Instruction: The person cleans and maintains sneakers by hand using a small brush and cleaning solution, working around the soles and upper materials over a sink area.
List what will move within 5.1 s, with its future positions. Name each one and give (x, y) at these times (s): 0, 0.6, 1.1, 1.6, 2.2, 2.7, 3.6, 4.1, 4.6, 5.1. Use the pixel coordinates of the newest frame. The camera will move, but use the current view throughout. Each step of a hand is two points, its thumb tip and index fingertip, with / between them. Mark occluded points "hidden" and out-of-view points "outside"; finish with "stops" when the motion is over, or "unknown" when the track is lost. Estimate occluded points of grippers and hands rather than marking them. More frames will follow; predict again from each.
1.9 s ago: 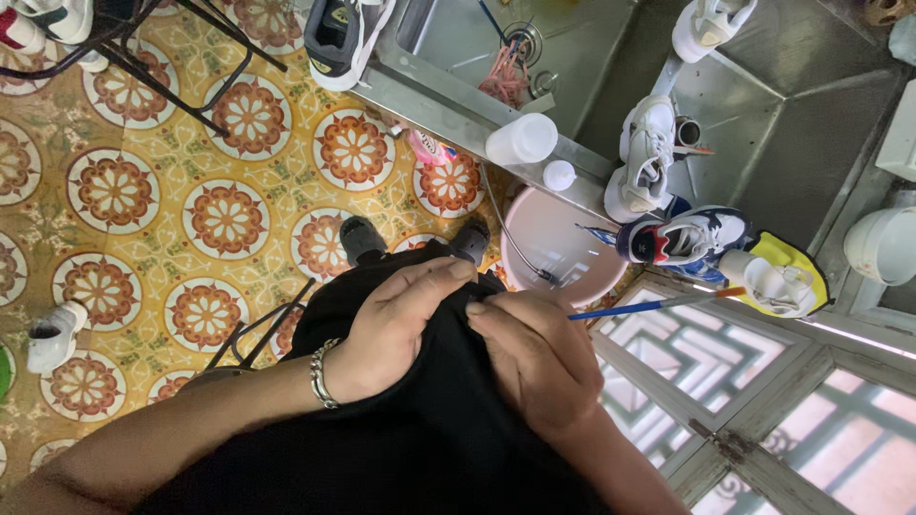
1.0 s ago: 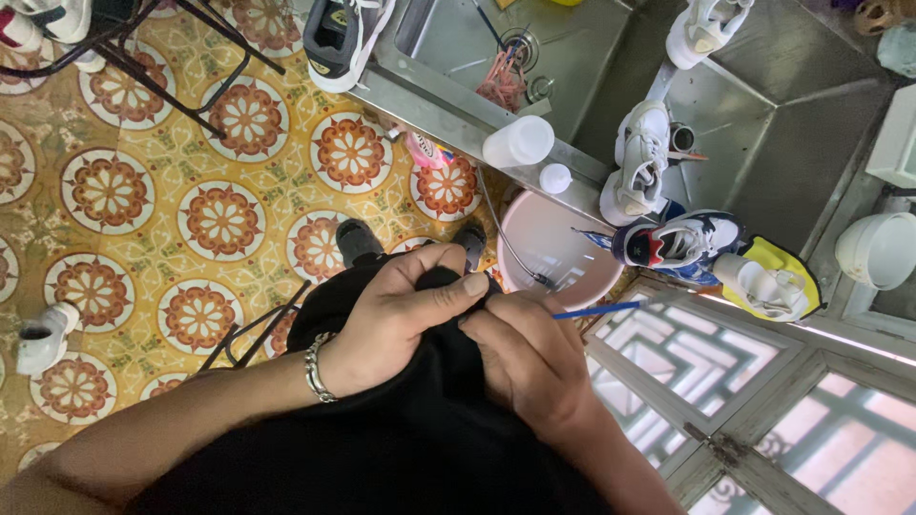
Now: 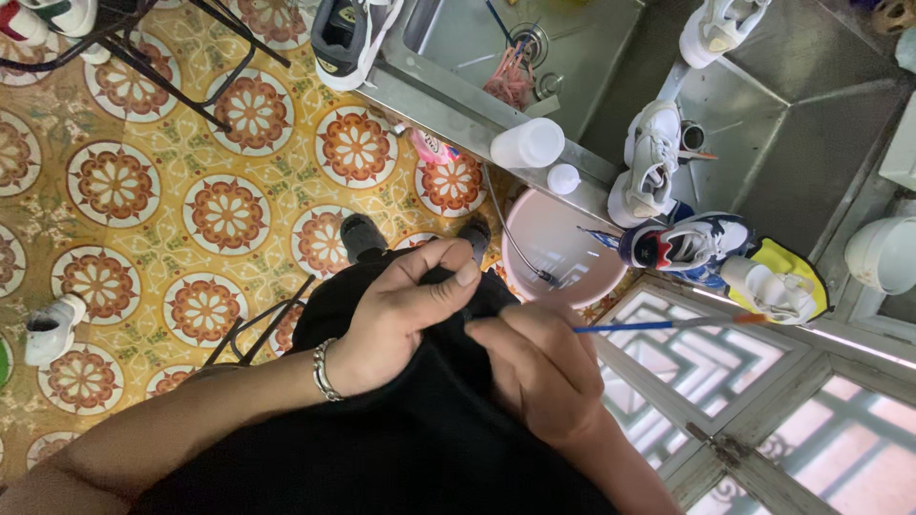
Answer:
thin blue paintbrush: (655, 325) (644, 304) (649, 305) (628, 319) (638, 314) (655, 314) (550, 231) (555, 193) (531, 209) (571, 223)
left hand: (462, 270)/(475, 263) (463, 275)/(477, 264) (470, 272)/(482, 270) (467, 269)/(482, 258) (471, 270)/(481, 269) (470, 274)/(482, 265) (468, 213)/(469, 216) (460, 212)/(457, 217) (464, 220)/(445, 226) (475, 251)/(489, 242)
right hand: (484, 324)/(482, 323) (481, 327)/(484, 320) (482, 329)/(487, 325) (481, 349)/(482, 342) (488, 344)/(485, 337) (487, 327)/(487, 326) (476, 263)/(475, 255) (464, 252)/(461, 244) (451, 278)/(452, 270) (476, 283)/(475, 275)

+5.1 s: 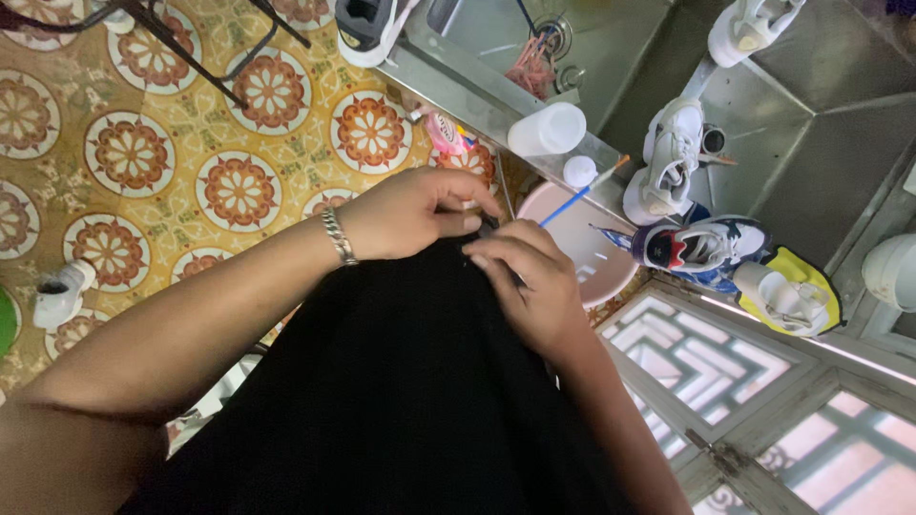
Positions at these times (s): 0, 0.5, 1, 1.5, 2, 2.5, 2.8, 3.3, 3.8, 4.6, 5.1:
thin blue paintbrush: (577, 197) (548, 194) (525, 197) (544, 186) (501, 201) (522, 192) (521, 187) (539, 190) (557, 193) (548, 195) (549, 198)
left hand: (477, 225)/(492, 217) (475, 216)/(464, 190) (468, 204)/(457, 180) (466, 202)/(449, 188) (467, 196)/(450, 182) (467, 195)/(453, 180) (464, 189)/(451, 174) (464, 195)/(437, 192) (485, 205)/(456, 201) (484, 287)/(493, 268) (485, 280)/(482, 262)
right hand: (476, 257)/(475, 247) (476, 261)/(467, 252) (452, 268)/(450, 262) (458, 239)/(456, 230) (438, 281)/(435, 272) (450, 254)/(445, 241) (448, 254)/(441, 238) (477, 278)/(473, 271) (494, 259)/(493, 261) (531, 250)/(512, 278) (518, 256)/(510, 281)

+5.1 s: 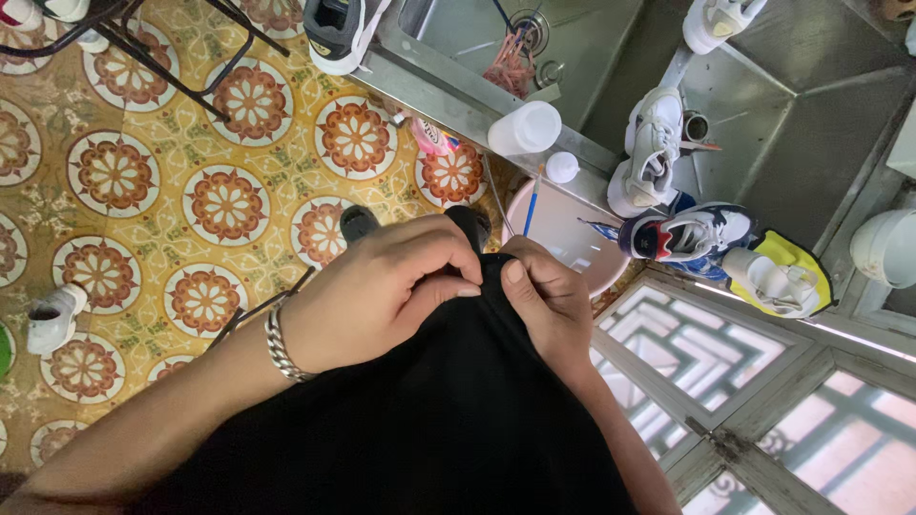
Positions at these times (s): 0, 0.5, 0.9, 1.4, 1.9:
thin blue paintbrush: (532, 205) (554, 207) (583, 217) (585, 236) (492, 338)
left hand: (469, 294)/(465, 277) (423, 337)/(417, 323) (326, 319)/(314, 314) (414, 336)/(438, 294) (353, 504)/(392, 471)
right hand: (505, 265)/(498, 289) (489, 304)/(507, 298) (575, 261)/(563, 249) (547, 269)/(545, 268) (461, 368)/(461, 354)

